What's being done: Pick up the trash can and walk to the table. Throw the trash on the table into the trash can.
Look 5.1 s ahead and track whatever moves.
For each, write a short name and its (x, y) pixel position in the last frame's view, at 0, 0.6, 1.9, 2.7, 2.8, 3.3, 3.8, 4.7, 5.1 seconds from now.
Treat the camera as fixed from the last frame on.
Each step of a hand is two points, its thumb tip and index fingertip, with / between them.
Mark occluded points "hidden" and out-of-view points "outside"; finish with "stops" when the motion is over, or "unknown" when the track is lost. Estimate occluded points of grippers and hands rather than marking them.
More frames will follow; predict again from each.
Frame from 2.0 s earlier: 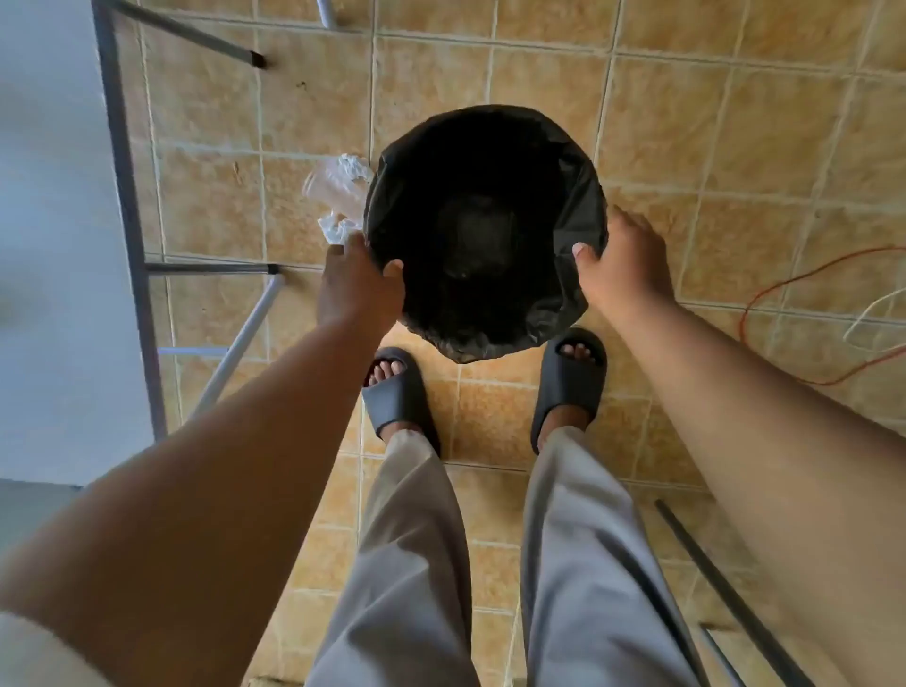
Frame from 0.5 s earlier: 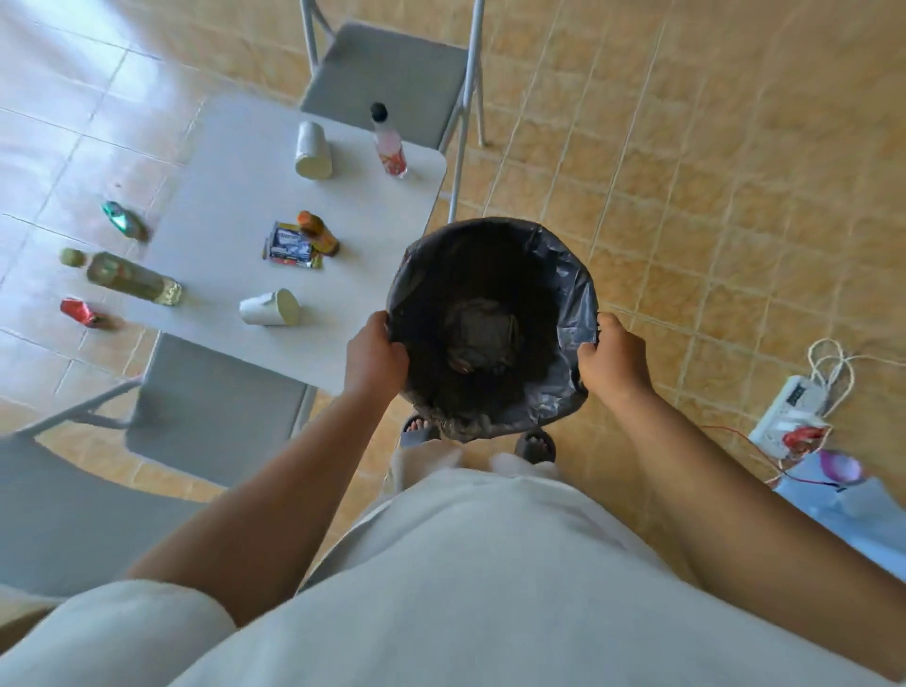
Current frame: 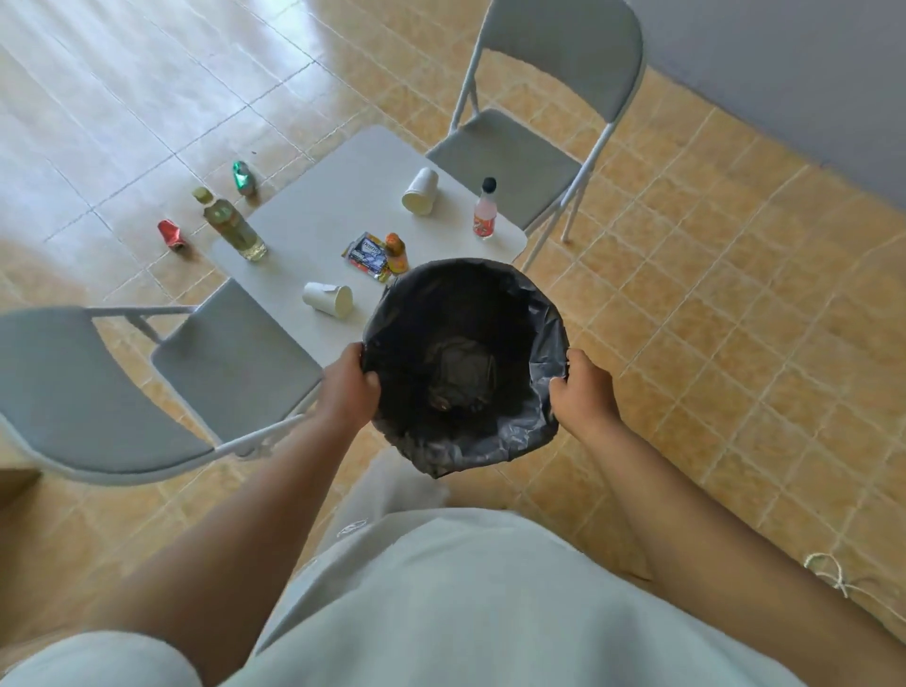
trash can with black liner: (464, 365) (391, 340) (386, 307) stops
small brown bottle with yellow label: (395, 254) (395, 254) (395, 254) (389, 244) (378, 228) (375, 317) (406, 344) stops
left hand: (365, 371)/(370, 353) (316, 374)/(317, 365) (367, 346)/(305, 351) (364, 340)/(312, 347) (365, 339)/(312, 348) (365, 336)/(311, 348) (363, 339)/(308, 350) (349, 322)/(295, 329) (351, 323)/(296, 328)
right hand: (563, 377)/(563, 359) (473, 311)/(470, 303) (392, 224)/(400, 235) (383, 226)/(381, 226) (376, 205)/(367, 199) (355, 287)/(350, 275) (388, 311)/(381, 312) (300, 228)/(297, 226) (308, 282)/(325, 267)

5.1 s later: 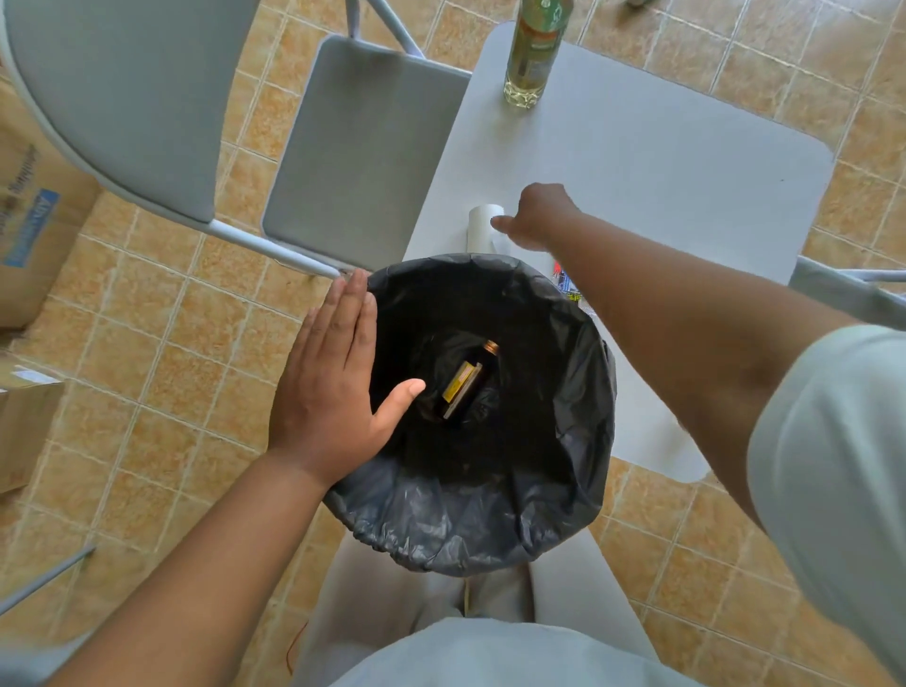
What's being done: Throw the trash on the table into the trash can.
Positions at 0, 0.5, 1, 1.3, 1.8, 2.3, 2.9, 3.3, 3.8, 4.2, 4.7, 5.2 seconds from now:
trash can with black liner: (467, 411) (471, 408) (463, 419) (465, 415) (465, 416) (461, 416) (471, 343) (473, 275) (485, 273) (491, 273) (492, 273) (478, 275)
white paper cup: (486, 231) (497, 216) (495, 290) (445, 407) (445, 261) stops
plastic bottle with yellow cap: (535, 50) (535, 50) (535, 50) (535, 50) (535, 50) (535, 50) (535, 50) (535, 50) (535, 50) (530, 36) (573, 2) (545, 228)
left hand: (414, 372)/(366, 290) (417, 372)/(365, 290) (402, 364)/(368, 290) (397, 362)/(368, 290) (398, 362)/(368, 290) (407, 376)/(369, 300) (427, 313)/(378, 230) (430, 246)/(371, 161) (427, 247)/(371, 165) (425, 245)/(370, 160) (423, 239)/(370, 161) (419, 230)/(372, 159)
right hand: (493, 214)/(529, 225) (496, 222)/(515, 206) (502, 306)/(537, 245) (442, 409)/(469, 380) (471, 406)/(481, 362) (541, 420)/(602, 363) (565, 326)/(607, 270) (564, 249)/(610, 185) (565, 36)/outside (571, 17)/outside outside (587, 111)/(662, 90)

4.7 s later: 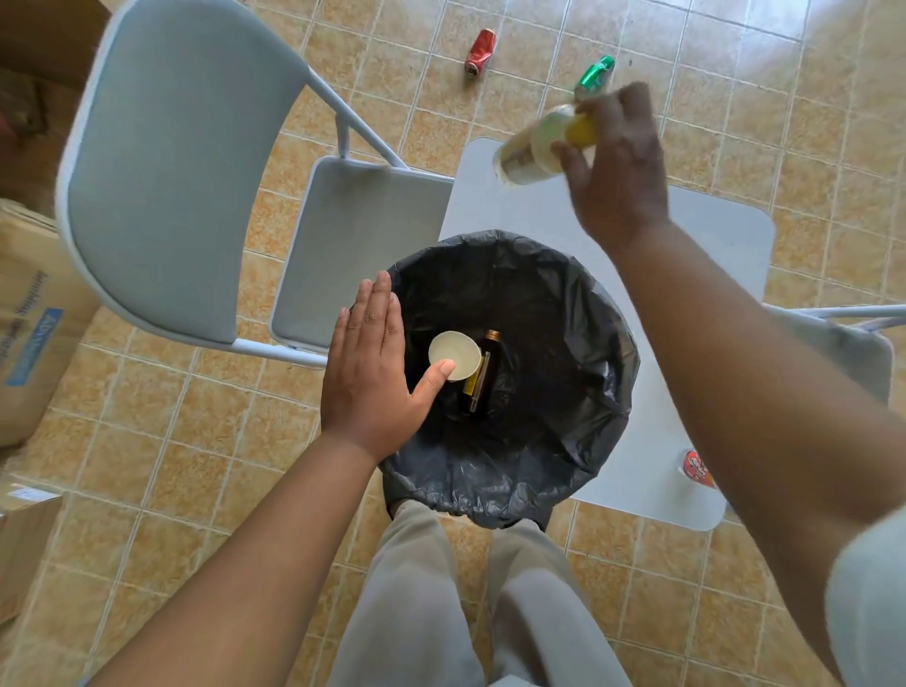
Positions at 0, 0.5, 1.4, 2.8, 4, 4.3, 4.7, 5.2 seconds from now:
trash can with black liner: (505, 375) (494, 379) (497, 378) (496, 367) (593, 404) (650, 423) (656, 425) (645, 421)
plastic bottle with yellow cap: (541, 147) (548, 338) (613, 375) stops
colorful snack wrappers: hidden hidden hidden (617, 361) (552, 397) stops
red-label bottle with black cap: (698, 469) (698, 469) (698, 469) (698, 469) (725, 475) (732, 477) (827, 469) (667, 426)
left hand: (443, 354)/(389, 291) (440, 348)/(390, 290) (439, 350)/(389, 290) (439, 348)/(390, 286) (547, 388)/(487, 320) (608, 403)/(554, 333) stops
right hand: (570, 142)/(590, 111) (582, 280)/(636, 261) (558, 349)/(576, 303) (628, 388)/(618, 377) (747, 462)/(774, 427) (775, 501)/(786, 471) outside (751, 415)/(777, 408)

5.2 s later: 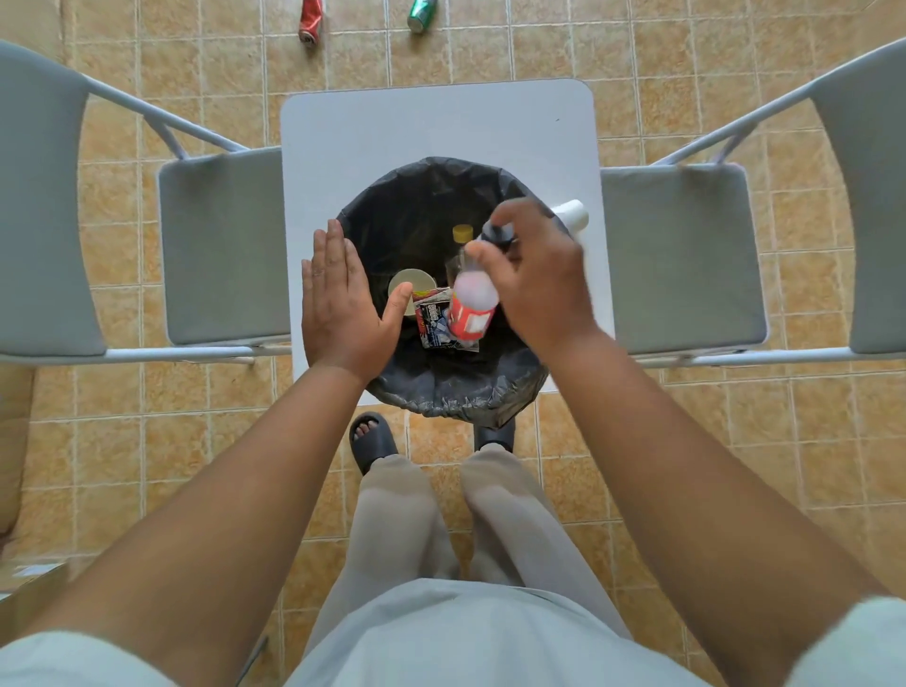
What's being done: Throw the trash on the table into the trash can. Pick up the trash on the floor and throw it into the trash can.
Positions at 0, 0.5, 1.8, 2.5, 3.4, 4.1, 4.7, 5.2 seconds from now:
trash can with black liner: (446, 289) (458, 288) (457, 289) (451, 290) (444, 293) (414, 558) (351, 626) (455, 525)
red-label bottle with black cap: (477, 290) (500, 466) stops
stacked white paper cups: (569, 217) (569, 217) (556, 233) (524, 236) (518, 483) stops
left hand: (401, 280)/(343, 236) (399, 280)/(343, 235) (395, 276)/(341, 236) (395, 277)/(342, 238) (342, 292)/(331, 238) (325, 465)/(369, 430) (318, 549)/(362, 530) (430, 463)/(462, 456)
right hand: (475, 241)/(499, 228) (456, 265)/(455, 233) (579, 242)/(567, 211) (525, 264)/(576, 176) (562, 314)/(573, 256) (493, 672)/(533, 633) outside (474, 584)/(499, 576)

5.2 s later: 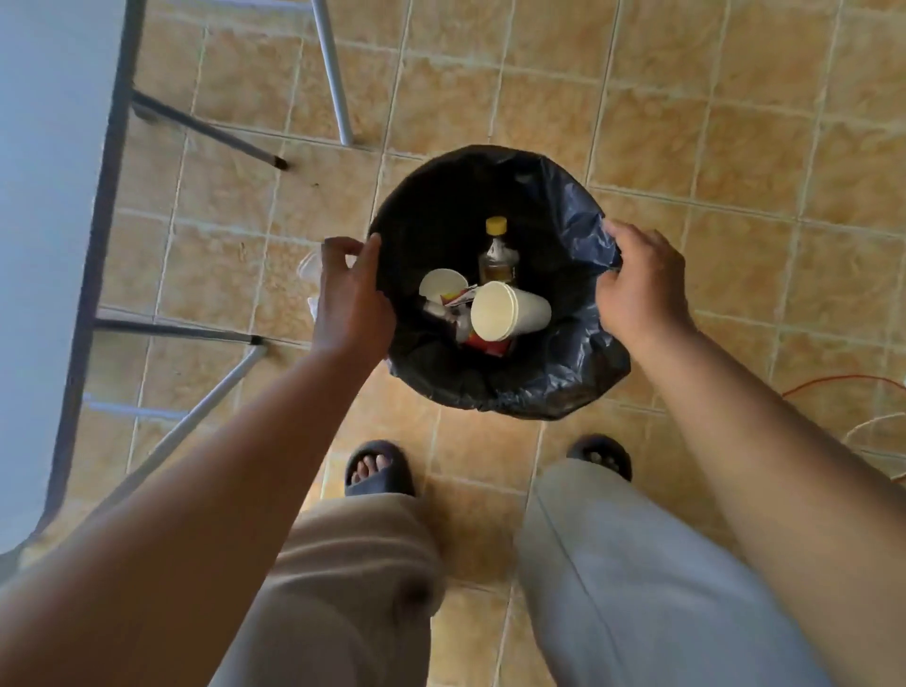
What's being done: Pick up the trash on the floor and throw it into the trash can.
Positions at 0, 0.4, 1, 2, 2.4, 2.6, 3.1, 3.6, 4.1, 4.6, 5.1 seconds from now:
trash can with black liner: (495, 280) (488, 164) (476, 168) (469, 168) stops
clear plastic cup: (310, 268) (310, 268) (310, 268) (310, 268) (335, 270) (351, 244) (424, 124) (432, 199) stops
small crumpled tissue ball: (351, 256) (351, 256) (351, 256) (351, 256) (351, 256) (351, 256) (351, 256) (351, 256) (333, 222) (310, 182) (428, 159)
left hand: (364, 301)/(367, 235) (367, 159)/(377, 122) (408, 149)/(375, 89) (330, 248)/(307, 236) (309, 233)/(311, 232) unknown
right hand: (616, 269)/(613, 217) (586, 140)/(584, 100) (516, 146)/(555, 79) (519, 149)/(550, 84) stops

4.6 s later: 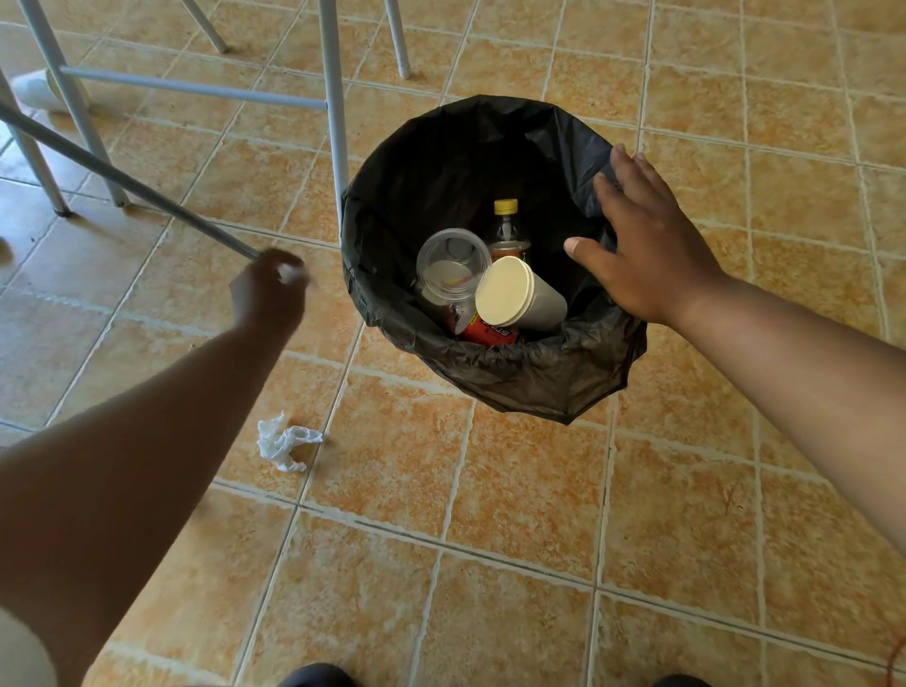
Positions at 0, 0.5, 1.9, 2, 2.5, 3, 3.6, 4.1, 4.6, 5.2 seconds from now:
trash can with black liner: (494, 256) (495, 256) (493, 256) (493, 256) (496, 256) (498, 257) (530, 243) hidden hidden hidden
small crumpled tissue ball: (289, 273) (445, 240) (481, 337) stops
loosely crumpled white tissue: (286, 442) (286, 442) (321, 440) (327, 392) (430, 154) (552, 229) stops
left hand: (302, 273)/(301, 264) (455, 247)/(447, 220) (301, 424)/(303, 419) (303, 380)/(309, 381) (415, 141)/(394, 121) (406, 185)/(395, 143) (245, 223)/(251, 138) unknown
right hand: (568, 235)/(603, 166) (569, 235)/(602, 165) (569, 235)/(604, 166) (569, 235)/(603, 167) (569, 235)/(603, 167) (567, 236)/(600, 166) (759, 240)/(738, 130) unknown

